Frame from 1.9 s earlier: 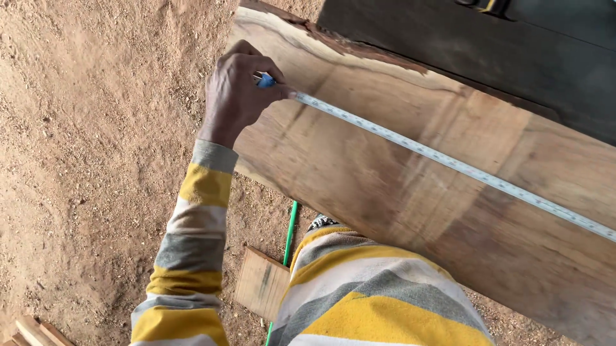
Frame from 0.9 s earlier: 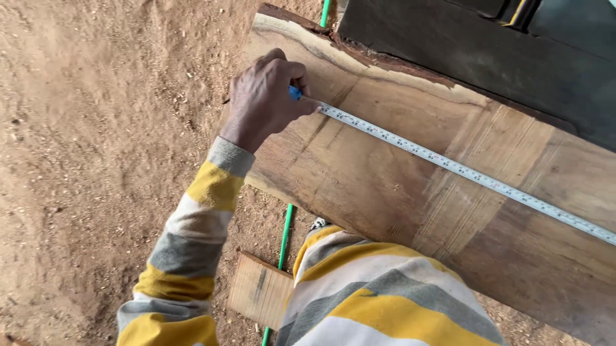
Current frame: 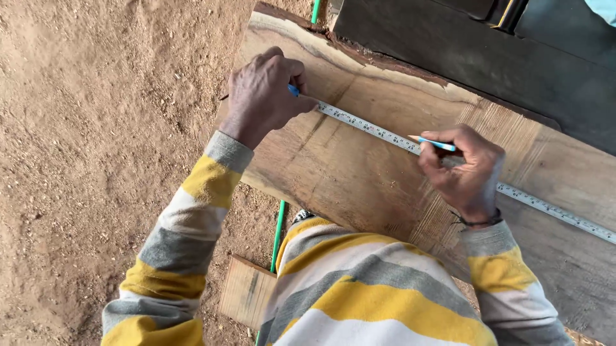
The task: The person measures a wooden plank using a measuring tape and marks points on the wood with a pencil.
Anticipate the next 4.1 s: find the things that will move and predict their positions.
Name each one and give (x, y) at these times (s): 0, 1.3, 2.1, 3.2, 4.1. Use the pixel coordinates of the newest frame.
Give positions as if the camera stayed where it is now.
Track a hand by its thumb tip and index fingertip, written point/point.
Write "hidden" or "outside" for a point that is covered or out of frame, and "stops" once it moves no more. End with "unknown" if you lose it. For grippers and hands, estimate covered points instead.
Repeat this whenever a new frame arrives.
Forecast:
blue measuring tape with white blade: (404, 144) (378, 133) (347, 119) (344, 118) (398, 146)
light blue pencil: (435, 144) (403, 143) (375, 127) (367, 139) hidden
right hand: (428, 141)/(428, 136) (391, 140)/(392, 137) (363, 124)/(364, 118) (352, 131)/(359, 130) (461, 166)/(461, 153)

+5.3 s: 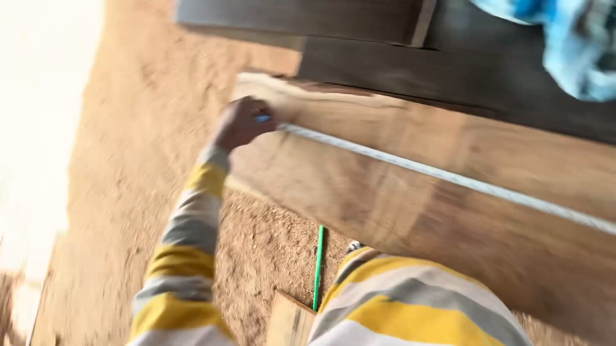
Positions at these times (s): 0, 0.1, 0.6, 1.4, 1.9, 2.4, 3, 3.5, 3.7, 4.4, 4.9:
blue measuring tape with white blade: (433, 172) (428, 170) (432, 171) (408, 170) (420, 170) (421, 170) (421, 171) (426, 171) (426, 170) (403, 164) (395, 164)
left hand: (272, 127)/(267, 120) (273, 128)/(267, 120) (302, 135)/(296, 127) (297, 135)/(286, 130) (288, 134)/(278, 132) (287, 135)/(278, 132) (288, 135)/(280, 131) (291, 137)/(283, 132) (292, 136)/(284, 132) (292, 136)/(284, 131) (286, 135)/(277, 132)

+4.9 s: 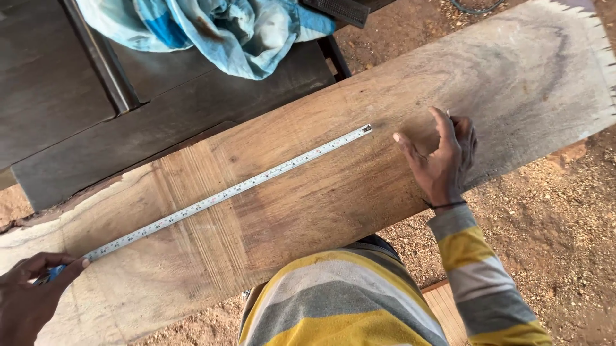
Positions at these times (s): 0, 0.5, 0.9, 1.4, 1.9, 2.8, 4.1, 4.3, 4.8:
blue measuring tape with white blade: (221, 196) (221, 196) (221, 200) (211, 202) (212, 204) (238, 194) (214, 207) (217, 205) (224, 200)
light blue pencil: (449, 117) (386, 117) (392, 125) (468, 103) (445, 115) hidden (449, 117) stops
left hand: (83, 265)/(71, 270) (85, 263)/(73, 265) (79, 267)/(72, 269) (85, 264)/(75, 267) (83, 262)/(75, 264) (85, 264)/(76, 263) (97, 265)/(92, 272) (97, 265)/(91, 273) (96, 261)/(80, 266)
right hand: (396, 138)/(430, 113) (369, 128)/(371, 118) (374, 132)/(374, 127) (465, 101)/(467, 89) (389, 130)/(422, 107) (393, 135)/(433, 111) (385, 142)/(435, 109) (385, 142)/(435, 110) (390, 137)/(434, 109)

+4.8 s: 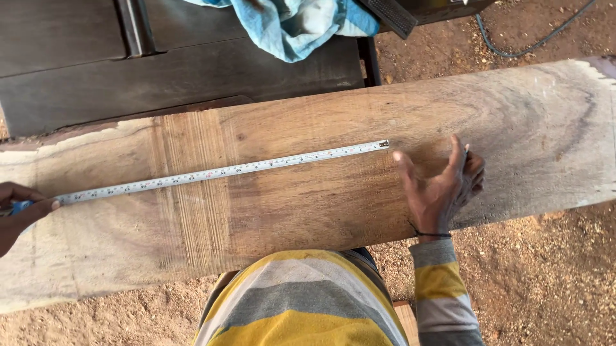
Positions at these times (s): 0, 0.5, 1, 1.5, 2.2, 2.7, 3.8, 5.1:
blue measuring tape with white blade: (214, 173) (212, 170) (203, 171) (201, 172) (202, 174) (222, 168) (185, 176) (227, 169)
light blue pencil: (467, 150) (381, 137) (364, 158) (364, 158) (362, 159) (407, 133) (366, 143) hidden
left hand: (62, 203)/(44, 205) (58, 204)/(43, 208) (57, 203)/(41, 207) (55, 204)/(42, 209) (55, 203)/(40, 207) (56, 206)/(42, 203) (49, 197)/(41, 197) (43, 211)/(16, 213)
right hand: (402, 156)/(451, 140) (384, 138)/(382, 125) (351, 163)/(357, 162) (348, 166)/(359, 163) (345, 161)/(358, 162) (393, 133)/(387, 130) (346, 153)/(346, 147) (359, 138)/(364, 136)

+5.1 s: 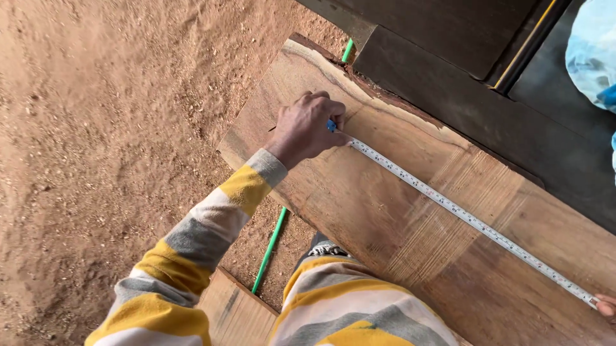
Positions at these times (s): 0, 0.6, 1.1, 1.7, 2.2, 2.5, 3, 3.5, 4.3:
blue measuring tape with white blade: (464, 215) (460, 209) (445, 199) (453, 204) (465, 210) (464, 210) (463, 209) (460, 208) (455, 206)
right hand: (576, 284)/(577, 283) outside outside outside outside outside outside outside outside

